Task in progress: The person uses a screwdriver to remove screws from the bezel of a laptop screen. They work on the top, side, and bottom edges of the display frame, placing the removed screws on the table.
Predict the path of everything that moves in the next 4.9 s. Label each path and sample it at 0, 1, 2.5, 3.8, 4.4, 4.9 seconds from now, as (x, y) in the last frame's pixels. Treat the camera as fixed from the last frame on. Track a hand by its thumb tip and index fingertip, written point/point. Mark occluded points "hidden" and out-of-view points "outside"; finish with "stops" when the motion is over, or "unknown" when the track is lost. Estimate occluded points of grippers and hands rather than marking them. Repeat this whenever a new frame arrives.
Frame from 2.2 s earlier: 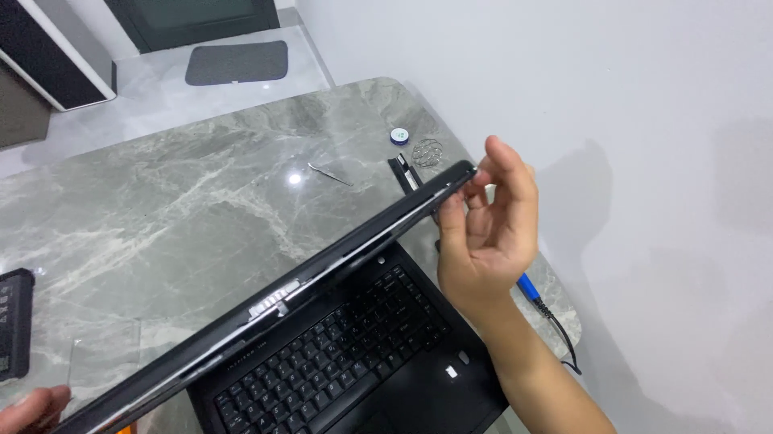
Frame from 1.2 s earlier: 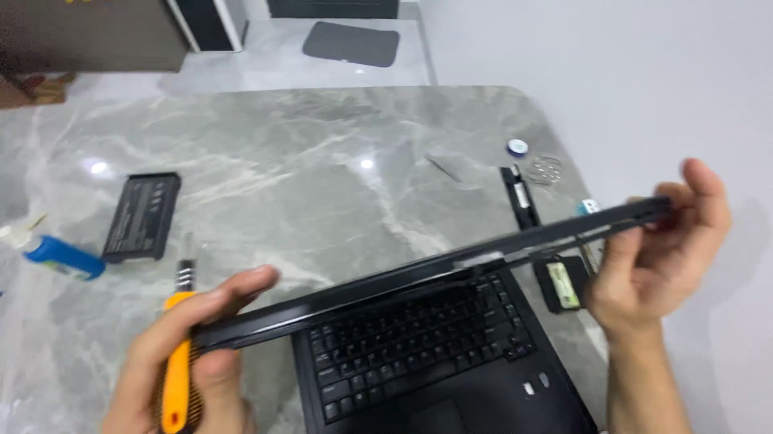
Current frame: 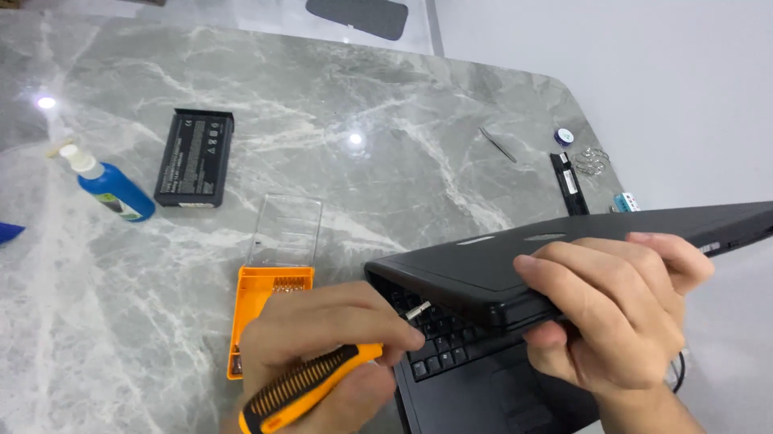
black laptop: (507, 301) (474, 302) (496, 283) (507, 295) (494, 293) (504, 297)
orange and black screwdriver: (324, 376) (332, 354) (305, 321) outside outside outside
left hand: (385, 351)/(424, 346) (403, 328)/(402, 313) (388, 300)/(405, 297) (435, 385)/(422, 375) (440, 396)/(421, 388) (450, 400)/(432, 389)
right hand: (552, 326)/(523, 261) (531, 331)/(534, 244) (525, 225)/(485, 222) (585, 281)/(563, 298) (570, 284)/(562, 294) (539, 309)/(546, 289)

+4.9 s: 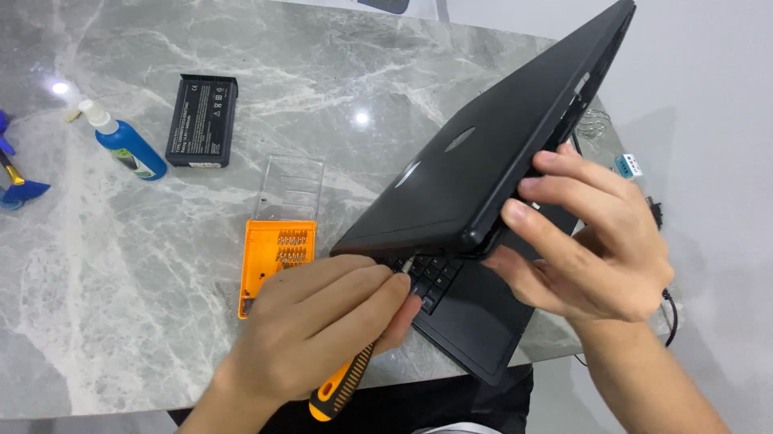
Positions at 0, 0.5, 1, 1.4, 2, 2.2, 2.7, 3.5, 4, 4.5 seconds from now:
black laptop: (473, 217) (483, 265) (462, 245) (471, 229) (462, 211) (465, 209) (468, 211) (466, 224) stops
orange and black screwdriver: (353, 368) (335, 315) (291, 325) (334, 325) (339, 336) (346, 334) (333, 307) (358, 311) (311, 261) (301, 245)
left hand: (419, 299)/(403, 290) (405, 249)/(363, 281) (351, 272)/(363, 264) (393, 276)/(397, 254) (402, 290)/(398, 267) (403, 285)/(401, 263) (405, 255)/(409, 255) (397, 251)/(395, 238) (383, 223)/(377, 247) (374, 214)/(377, 233)
right hand: (505, 228)/(510, 207) (461, 248)/(435, 190) (446, 225)/(427, 178) (428, 260)/(413, 168) (437, 234)/(486, 186) (452, 227)/(499, 195) (480, 221)/(501, 193) (468, 204)/(482, 175) (466, 179)/(478, 172) (465, 179)/(478, 167)

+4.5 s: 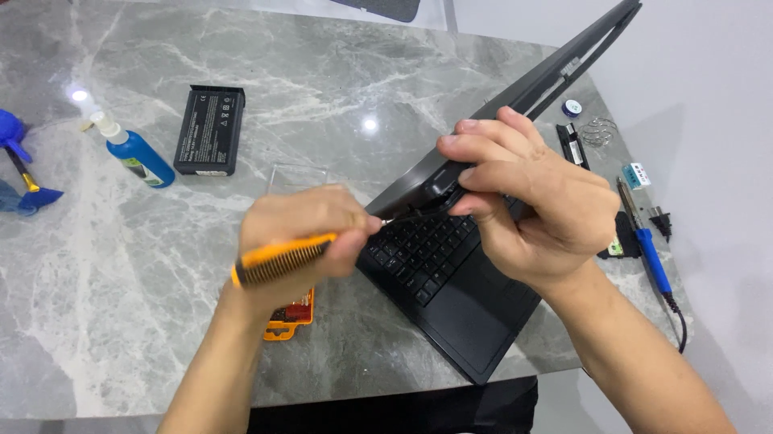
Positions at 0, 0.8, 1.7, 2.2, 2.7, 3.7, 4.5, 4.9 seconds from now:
black laptop: (457, 231) (456, 228) (451, 227) (453, 227) (449, 228) (467, 207) (464, 196) (493, 188)
orange and black screwdriver: (296, 256) (295, 234) (335, 299) (341, 300) (332, 301) (318, 269) (349, 216) (390, 252)
left hand: (368, 226)/(371, 244) (364, 212)/(375, 229) (379, 249)/(370, 240) (383, 249)/(379, 242) (385, 229)/(380, 247) (369, 255)/(364, 214) (382, 207)/(391, 181) (418, 242)/(410, 211)
right hand: (456, 192)/(470, 180) (460, 188)/(470, 177) (464, 190)/(471, 180) (466, 189)/(474, 178) (457, 200)/(470, 183) (422, 218)/(474, 185) (425, 365)/(459, 288) (504, 346)/(504, 283)

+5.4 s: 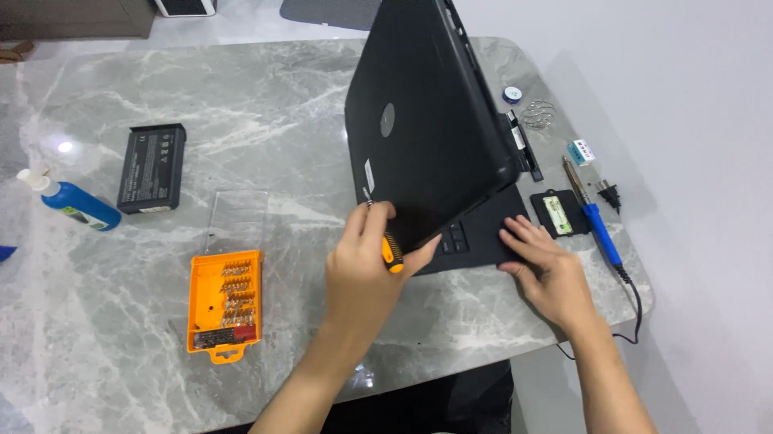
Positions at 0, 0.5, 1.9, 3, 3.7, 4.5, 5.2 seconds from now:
black laptop: (435, 163) (443, 153) (354, 176) stops
orange and black screwdriver: (389, 247) (441, 218) (218, 310) (313, 289) (330, 323) (362, 256) hidden
left hand: (434, 241)/(394, 214) (495, 203)/(458, 184) (232, 289)/(235, 268) (335, 273)/(327, 257) (348, 305)/(332, 301) (358, 262)/(353, 254) (350, 232)/(354, 238)
right hand: (495, 268)/(492, 233) (497, 267)/(508, 229) (464, 233)/(466, 209) (369, 277)/(372, 267) (375, 283)/(378, 288) (389, 260)/(379, 243) (417, 233)/(414, 235)

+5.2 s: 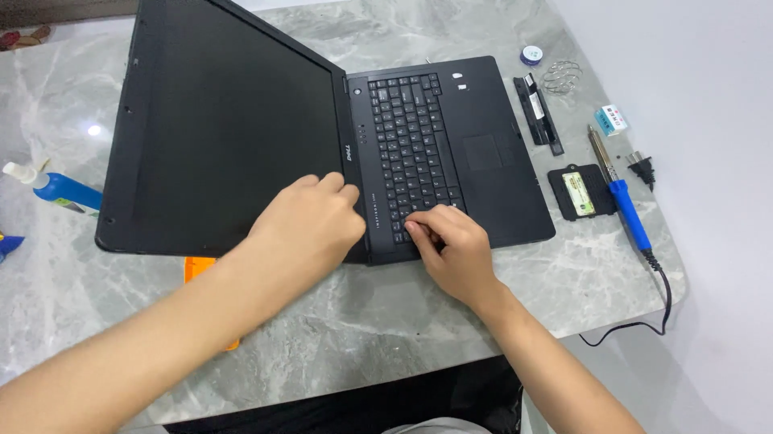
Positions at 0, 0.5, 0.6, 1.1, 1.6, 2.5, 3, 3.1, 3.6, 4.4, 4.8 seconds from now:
orange and black screwdriver: hidden hidden hidden (340, 230) (337, 230) (310, 254) (284, 312) (288, 304) (291, 295) (281, 291) (287, 292)
left hand: (335, 222)/(339, 229) (327, 223)/(330, 217) (328, 226)/(332, 221) (326, 225)/(329, 229) (331, 221)/(331, 230) (300, 260)/(298, 255) (310, 298)/(284, 289) (317, 283)/(292, 263) (308, 270)/(305, 255) (304, 268)/(305, 267) (308, 271)/(304, 259)
right hand: (410, 222)/(406, 223) (405, 226)/(404, 224) (405, 226)/(404, 224) (403, 226)/(403, 226) (395, 232)/(393, 227) (359, 286)/(340, 238) (355, 290)/(339, 239) (352, 291)/(338, 240) (316, 273)/(310, 248) (312, 275)/(317, 254) (312, 278)/(313, 254)

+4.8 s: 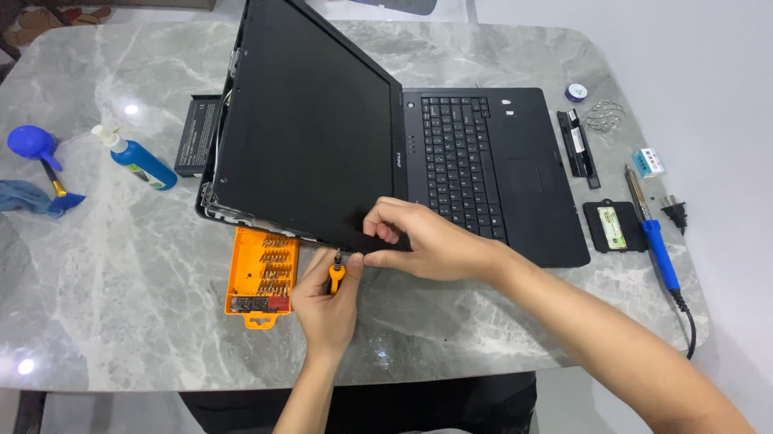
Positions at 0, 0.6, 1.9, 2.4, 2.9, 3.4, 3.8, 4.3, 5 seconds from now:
orange and black screwdriver: (336, 276) (347, 278) (393, 285) (393, 302) (399, 274) (401, 296) (406, 281) (402, 294) (405, 286)
left hand: (358, 259)/(355, 247) (360, 263)/(359, 249) (396, 296)/(394, 300) (401, 297)/(403, 303) (396, 308)/(398, 306) (407, 294)/(404, 283) (409, 289)/(404, 294) (408, 293)/(406, 299) (413, 286)/(413, 286)
right hand: (368, 263)/(372, 242) (400, 268)/(399, 249) (410, 268)/(401, 249) (411, 268)/(404, 250) (412, 267)/(404, 250) (415, 264)/(407, 246) (417, 263)/(408, 246) (418, 264)/(409, 247) (530, 171)/(542, 152)

